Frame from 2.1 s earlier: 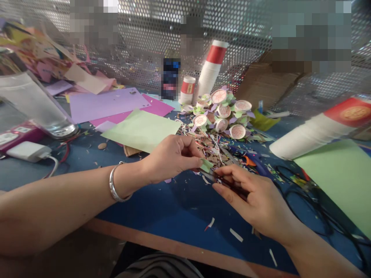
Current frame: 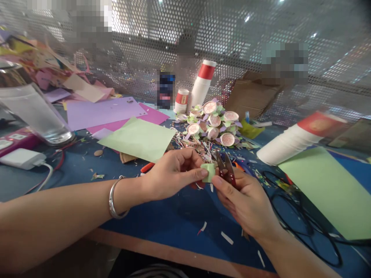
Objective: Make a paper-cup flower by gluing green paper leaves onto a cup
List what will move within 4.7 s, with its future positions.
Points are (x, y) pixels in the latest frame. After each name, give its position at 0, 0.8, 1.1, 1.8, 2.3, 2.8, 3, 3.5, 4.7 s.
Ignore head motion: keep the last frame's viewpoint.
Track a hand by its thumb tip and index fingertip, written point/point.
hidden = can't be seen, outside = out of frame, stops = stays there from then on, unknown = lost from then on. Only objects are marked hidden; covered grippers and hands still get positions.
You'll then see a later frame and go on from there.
small green paper piece: (208, 172) (203, 167) (196, 152) (197, 151) (203, 160) (204, 162) (204, 163) (206, 163) (206, 170)
dark red thread snips: (226, 171) (223, 170) (222, 174) (221, 178) stops
left hand: (214, 174)/(199, 172) (208, 171)/(197, 168) (196, 157)/(192, 153) (194, 155)/(195, 152) (208, 163)/(195, 161) (210, 166)/(196, 164) (210, 167)/(197, 165) (211, 167)/(198, 166) (213, 173)/(200, 172)
right hand: (212, 176)/(214, 182) (220, 169)/(214, 182) (224, 165)/(211, 181) (221, 167)/(209, 185) (221, 168)/(214, 187) (219, 171)/(216, 191) (219, 171)/(215, 191) (219, 170)/(216, 191) (215, 171)/(217, 193)

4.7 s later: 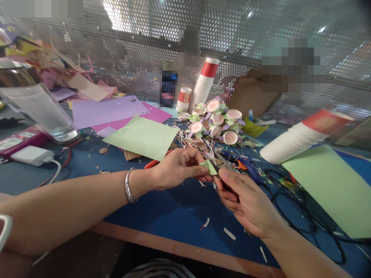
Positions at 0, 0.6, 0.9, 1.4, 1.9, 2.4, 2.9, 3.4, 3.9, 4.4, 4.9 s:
small green paper piece: (209, 167) (210, 167) (212, 176) (213, 172) (213, 172) (211, 169) (210, 165) (204, 157) (201, 155) stops
dark red thread snips: (224, 175) (227, 175) (232, 171) (236, 170) (235, 172) (232, 172) (231, 171) (230, 173) (223, 176) stops
left hand: (217, 170)/(204, 169) (218, 171)/(204, 170) (218, 183)/(205, 177) (219, 183)/(208, 178) (217, 179)/(206, 173) (219, 171)/(209, 169) (206, 165)/(205, 164) (197, 155)/(201, 152) (195, 154)/(197, 151) (194, 154)/(197, 149) (195, 153)/(200, 147)
right hand: (219, 168)/(220, 189) (227, 163)/(221, 184) (216, 172)/(220, 177) (219, 171)/(221, 180) (217, 172)/(219, 178) (216, 172)/(219, 180) (213, 171)/(217, 176) (235, 166)/(218, 178) (226, 168)/(215, 189) (227, 169)/(218, 190) (226, 170)/(214, 189)

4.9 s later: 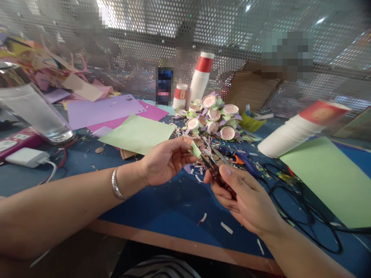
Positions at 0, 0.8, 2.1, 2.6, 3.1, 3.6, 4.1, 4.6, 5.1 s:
small green paper piece: (196, 150) (196, 150) (204, 164) (203, 162) (205, 168) (211, 177) (203, 170) (197, 169) (205, 167)
dark red thread snips: (216, 171) (216, 172) (218, 173) (227, 165) (225, 163) (230, 170) (219, 159) (208, 158) (224, 158)
left hand: (189, 149)/(194, 143) (189, 148)/(194, 144) (208, 165)/(197, 161) (210, 164)/(199, 160) (206, 172)/(200, 159) (200, 179)/(202, 188) (195, 169)/(204, 166) (199, 165)/(193, 172) (208, 164)/(201, 171)
right hand: (219, 164)/(208, 184) (219, 163)/(211, 184) (213, 164)/(211, 185) (228, 159)/(216, 176) (214, 169)/(215, 176) (212, 172)/(228, 183) (204, 166)/(216, 170) (198, 165)/(203, 169) (210, 162)/(211, 171)

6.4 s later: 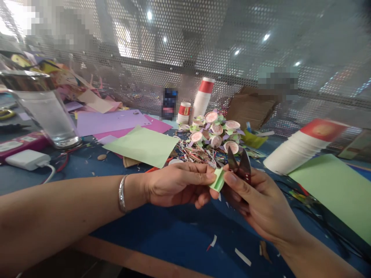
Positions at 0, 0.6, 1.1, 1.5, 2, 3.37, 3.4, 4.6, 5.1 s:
small green paper piece: (218, 180) (211, 167) (215, 173) (214, 175) (212, 170) (213, 178) (214, 179) (211, 171) (205, 157)
dark red thread snips: (241, 171) (235, 165) (239, 171) (239, 171) (234, 170) (233, 173) (233, 173) (235, 170) (234, 180)
left hand: (224, 176)/(214, 187) (212, 162)/(206, 173) (220, 170)/(210, 177) (222, 176)/(209, 179) (225, 173)/(205, 176) (218, 185)/(208, 175) (219, 186)/(209, 175) (210, 177)/(208, 163) (202, 163)/(203, 152)
right hand: (223, 174)/(222, 181) (226, 166)/(221, 177) (220, 173)/(220, 178) (221, 173)/(220, 175) (217, 175)/(219, 179) (219, 176)/(219, 186) (219, 176)/(219, 186) (222, 175)/(219, 178) (238, 168)/(222, 189)

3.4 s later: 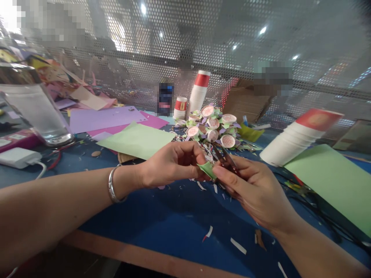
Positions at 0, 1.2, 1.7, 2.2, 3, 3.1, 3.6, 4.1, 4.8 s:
small green paper piece: (208, 170) (206, 163) (200, 149) stops
dark red thread snips: (228, 164) (230, 161) (228, 169) (224, 173) stops
left hand: (213, 176)/(203, 167) (205, 168)/(202, 155) (197, 156)/(197, 144) (197, 155)/(196, 143) (198, 154)/(196, 140) stops
right hand: (213, 168)/(214, 177) (216, 166)/(214, 170) (232, 157)/(216, 180) (224, 160)/(217, 185) stops

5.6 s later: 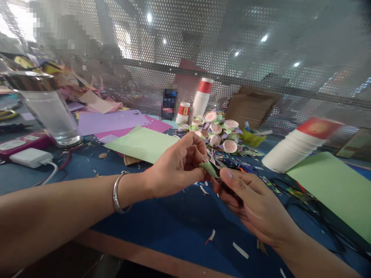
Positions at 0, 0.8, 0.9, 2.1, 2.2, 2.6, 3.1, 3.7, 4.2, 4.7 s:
small green paper piece: (209, 168) (204, 174) (204, 178) (210, 168) (210, 167) (211, 180) (213, 173) (208, 172) (210, 173) (212, 174)
dark red thread snips: (225, 181) (218, 182) (222, 178) (229, 167) (232, 167) (228, 171) (232, 168) (233, 169) (235, 168) (238, 167)
left hand: (214, 175)/(203, 156) (202, 180)/(197, 161) (202, 182)/(197, 162) (211, 171)/(205, 160) (210, 168)/(204, 159) (215, 181)/(210, 168) (218, 170)/(210, 174) (221, 180)/(207, 180) (216, 175)/(213, 177) (218, 176)/(216, 177)
right hand: (218, 167)/(218, 196) (214, 168)/(218, 198) (219, 165)/(220, 194) (215, 171)/(217, 178) (218, 169)/(220, 179) (211, 180)/(209, 176) (213, 173)/(214, 174) (215, 171)/(215, 173) (216, 171)/(216, 173) (219, 170)/(219, 174)

